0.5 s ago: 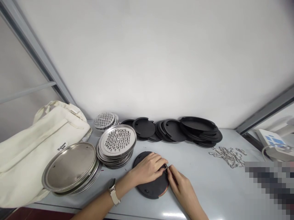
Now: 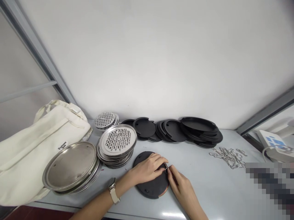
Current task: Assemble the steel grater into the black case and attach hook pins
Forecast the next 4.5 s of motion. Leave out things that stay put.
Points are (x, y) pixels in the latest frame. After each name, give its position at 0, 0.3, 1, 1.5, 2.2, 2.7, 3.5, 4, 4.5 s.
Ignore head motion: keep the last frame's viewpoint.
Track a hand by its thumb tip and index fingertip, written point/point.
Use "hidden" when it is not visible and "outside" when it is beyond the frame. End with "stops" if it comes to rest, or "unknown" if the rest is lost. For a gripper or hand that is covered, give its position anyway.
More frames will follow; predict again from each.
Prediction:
small metal hook pin: (166, 168) (167, 169) (167, 167) (166, 166) (165, 165) (153, 178) (163, 173) (168, 169) (169, 170)
left hand: (164, 169)/(169, 165) (164, 169)/(170, 165) (164, 169)/(171, 163) (162, 167)/(171, 164) (160, 162)/(167, 163) (158, 160)/(166, 162) (160, 160)/(165, 164) (164, 169)/(168, 170) (168, 178)/(170, 171)
right hand: (169, 173)/(167, 174) (169, 173)/(168, 175) (169, 173)/(169, 176) (169, 173)/(169, 177) (169, 171)/(168, 166) (165, 180)/(160, 173) (168, 177)/(164, 176) (174, 174)/(170, 169) (177, 176)/(172, 168)

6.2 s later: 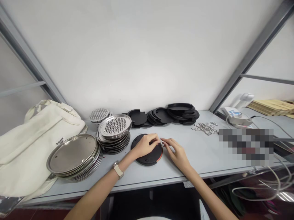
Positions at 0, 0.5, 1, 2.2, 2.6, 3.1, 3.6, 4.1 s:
left hand: (160, 141)/(159, 144) (161, 144)/(161, 146) (162, 142)/(162, 144) (163, 145)/(160, 147) (159, 140)/(158, 141) (159, 148)/(160, 142) stops
right hand: (166, 144)/(160, 140) (166, 145)/(163, 141) (164, 146)/(159, 139) (166, 145)/(163, 145) (167, 144)/(168, 144) (165, 144)/(163, 142) (165, 145)/(159, 144) (165, 146)/(162, 145)

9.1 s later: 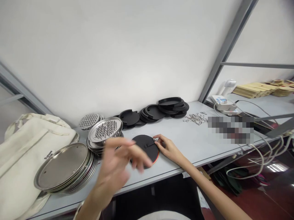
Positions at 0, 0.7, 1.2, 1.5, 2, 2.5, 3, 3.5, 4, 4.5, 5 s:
left hand: (134, 169)/(141, 158) (153, 144)/(150, 145) stops
right hand: (157, 142)/(154, 139) (157, 139)/(158, 145) (155, 139)/(157, 146) (154, 138)/(156, 146) (154, 137)/(156, 145) (154, 139)/(158, 145) (154, 138)/(157, 145) (154, 139)/(156, 146) (154, 138)/(154, 141) (154, 139)/(156, 144) (154, 139)/(156, 146)

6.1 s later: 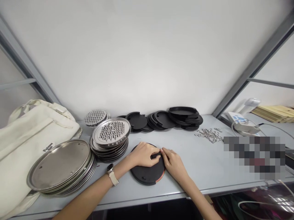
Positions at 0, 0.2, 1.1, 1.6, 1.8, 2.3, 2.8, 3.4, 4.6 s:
left hand: (158, 157)/(154, 156) (159, 157)/(153, 157) (159, 155)/(156, 155) (157, 152)/(154, 153) (158, 154)/(154, 154) (160, 156)/(155, 155) (159, 156)/(156, 156) (159, 156)/(155, 156) (160, 155)/(163, 145)

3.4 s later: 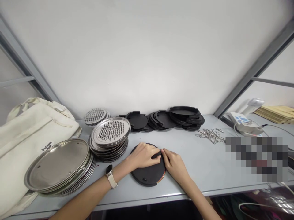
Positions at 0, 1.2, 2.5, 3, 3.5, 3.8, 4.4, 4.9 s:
left hand: (159, 156)/(155, 157) (160, 155)/(163, 146) (160, 159)/(165, 155) (161, 158)/(162, 154) (161, 158)/(161, 156) (161, 159)/(162, 156) (161, 159)/(165, 148) (161, 160)/(164, 150)

